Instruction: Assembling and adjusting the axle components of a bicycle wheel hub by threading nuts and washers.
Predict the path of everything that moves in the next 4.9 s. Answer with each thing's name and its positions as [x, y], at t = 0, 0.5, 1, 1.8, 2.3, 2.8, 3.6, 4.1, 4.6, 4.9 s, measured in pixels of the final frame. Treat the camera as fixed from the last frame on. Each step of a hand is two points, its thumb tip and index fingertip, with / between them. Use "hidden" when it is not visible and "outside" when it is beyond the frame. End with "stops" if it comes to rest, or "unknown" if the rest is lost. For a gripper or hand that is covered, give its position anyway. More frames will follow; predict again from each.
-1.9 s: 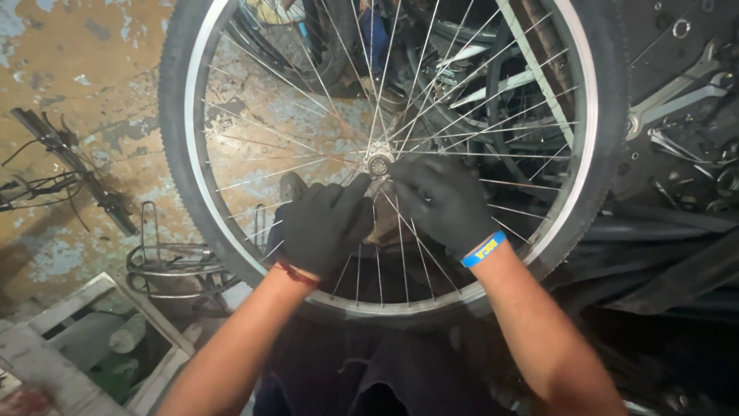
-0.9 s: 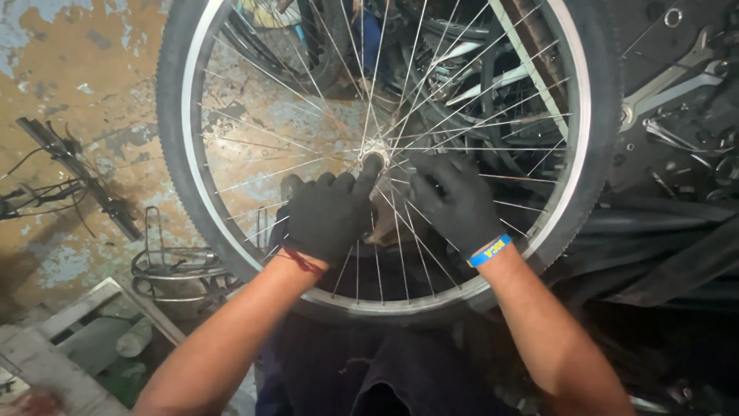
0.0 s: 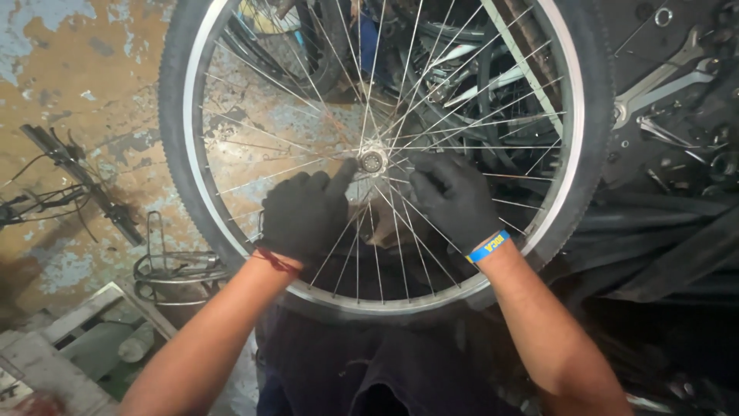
bicycle wheel with silver rim: [379, 133] [380, 134] [380, 136] [384, 135] [386, 137] [402, 134] [396, 159] [346, 195] [226, 160] [77, 124]
left hand: [344, 193]/[358, 159] [356, 205]/[369, 166] [364, 209]/[373, 165] [360, 212]/[371, 167] [360, 211]/[358, 183] [360, 202]/[354, 194] [375, 204]/[345, 145] [323, 225]/[280, 178] [253, 212]/[199, 170] [202, 190]/[180, 161]
right hand: [414, 174]/[414, 163] [415, 171]/[416, 161] [414, 170]/[414, 161] [413, 170]/[415, 162] [410, 177]/[411, 168] [440, 189]/[439, 174] [401, 192]/[414, 190] [413, 228]/[408, 183] [545, 92]/[513, 35] [222, 180]/[245, 104]

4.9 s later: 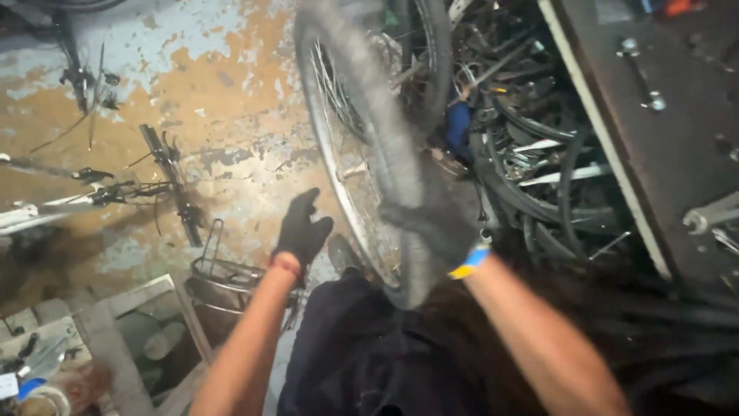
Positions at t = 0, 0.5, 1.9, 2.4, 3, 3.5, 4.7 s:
bicycle wheel with silver rim: [364, 156] [348, 182] [366, 202] stops
hub axle with cones and nuts: hidden hidden [490, 224] [466, 228] [450, 242] [440, 232] [423, 244]
silver axle nut with washer: hidden hidden [469, 204] [431, 207] [418, 223] [405, 216] [402, 240]
left hand: [330, 216]/[315, 189] [369, 194]/[362, 199] [461, 199]/[473, 187] [428, 190]/[424, 206] [409, 207]/[424, 182] [399, 200]/[406, 203] [393, 233]/[393, 249]
right hand: [390, 211]/[410, 159] [351, 204]/[355, 195] [484, 237]/[468, 218] [455, 239]/[447, 212] [442, 259]/[436, 228] [435, 247]/[431, 220] [422, 256]/[410, 231]

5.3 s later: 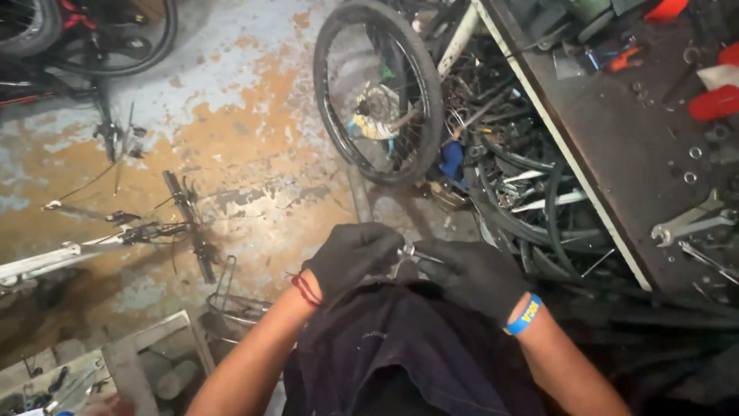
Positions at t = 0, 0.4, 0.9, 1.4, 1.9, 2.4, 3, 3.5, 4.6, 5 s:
hub axle with cones and nuts: [427, 258] [429, 253] [431, 248] stops
silver axle nut with washer: [403, 251] [407, 246] [403, 240] [411, 237] [409, 233] [410, 239] [408, 229] [407, 239] [409, 233] [408, 232]
left hand: [398, 239]/[402, 236] [401, 236]/[406, 228] [405, 227]/[407, 235] [412, 235]/[414, 230] [411, 220]/[412, 220] [412, 225]/[413, 233] [416, 227]/[423, 216] [411, 224]/[412, 228] [417, 216]/[417, 224] [415, 215]/[413, 222]
right hand: [421, 268]/[414, 245] [428, 256]/[418, 246] [429, 258]/[426, 242] [431, 262]/[429, 243] [435, 259]/[432, 240] [433, 253]/[429, 238] [436, 246]/[432, 235] [434, 247]/[431, 238] [442, 245]/[432, 237] [440, 250]/[435, 241]

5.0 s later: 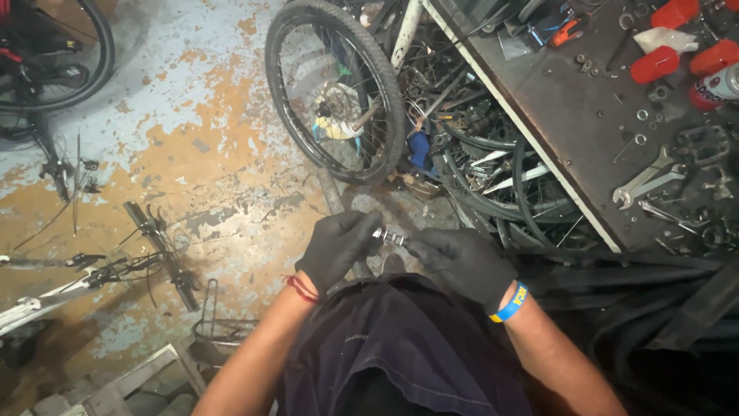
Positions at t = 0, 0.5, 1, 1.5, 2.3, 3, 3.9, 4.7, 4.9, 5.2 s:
hub axle with cones and nuts: [410, 244] [411, 247] [402, 245] [390, 255] [396, 255] [413, 252] [574, 218] [534, 190] [509, 206] [471, 214]
silver axle nut with washer: [379, 233] [382, 233] [374, 242] [365, 251] [375, 246] hidden hidden [554, 103] stops
left hand: [383, 217]/[383, 222] [382, 220]/[391, 213] [377, 230]/[381, 235] [365, 235]/[370, 250] [370, 232]/[374, 248] [394, 239]/[397, 239] [547, 113]/[559, 103] [548, 202]/[550, 165] [532, 212]/[523, 190] [470, 222]/[462, 209]
right hand: [413, 247]/[408, 238] [412, 247]/[406, 243] [406, 268]/[400, 255] [393, 257]/[387, 268] [401, 256]/[395, 252] [413, 252]/[409, 248] [581, 193]/[571, 191] [548, 177]/[530, 174] [531, 171]/[513, 171] [507, 195]/[491, 218]

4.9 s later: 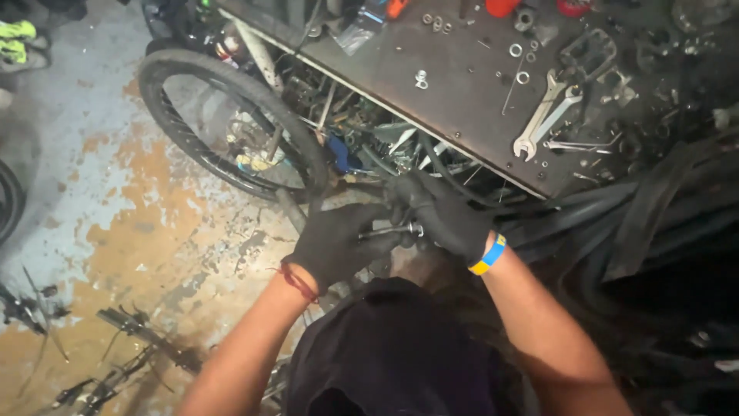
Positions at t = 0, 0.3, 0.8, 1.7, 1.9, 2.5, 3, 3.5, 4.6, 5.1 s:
hub axle with cones and nuts: [390, 231] [358, 252] [339, 262] [343, 262] stops
left hand: [403, 241]/[393, 213] [357, 265]/[351, 248] [338, 272]/[332, 253] [342, 273]/[335, 253] [341, 272]/[335, 254] [342, 271]/[335, 253] stops
right hand: [401, 182]/[392, 181] [380, 223]/[382, 246] [363, 250]/[361, 246] [379, 243]/[371, 247] [372, 259]/[369, 257] [375, 238]/[364, 242] [375, 249]/[363, 243] [370, 252]/[364, 232] [369, 243]/[369, 266] [372, 246]/[367, 248]

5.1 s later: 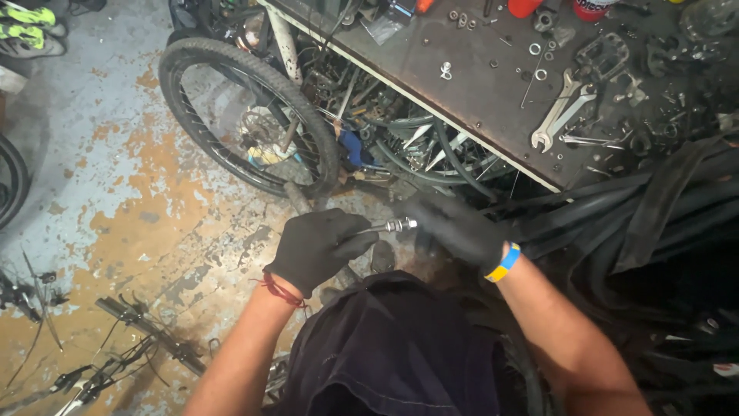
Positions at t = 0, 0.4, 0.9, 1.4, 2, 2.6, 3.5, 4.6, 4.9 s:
right hand: [404, 216]/[398, 219] [406, 214]/[394, 213] [405, 215]/[389, 212] [402, 212]/[401, 234] [401, 214]/[400, 229] [405, 228]/[401, 223] [406, 211]/[402, 214] [399, 227]/[395, 225] [409, 210]/[397, 217]

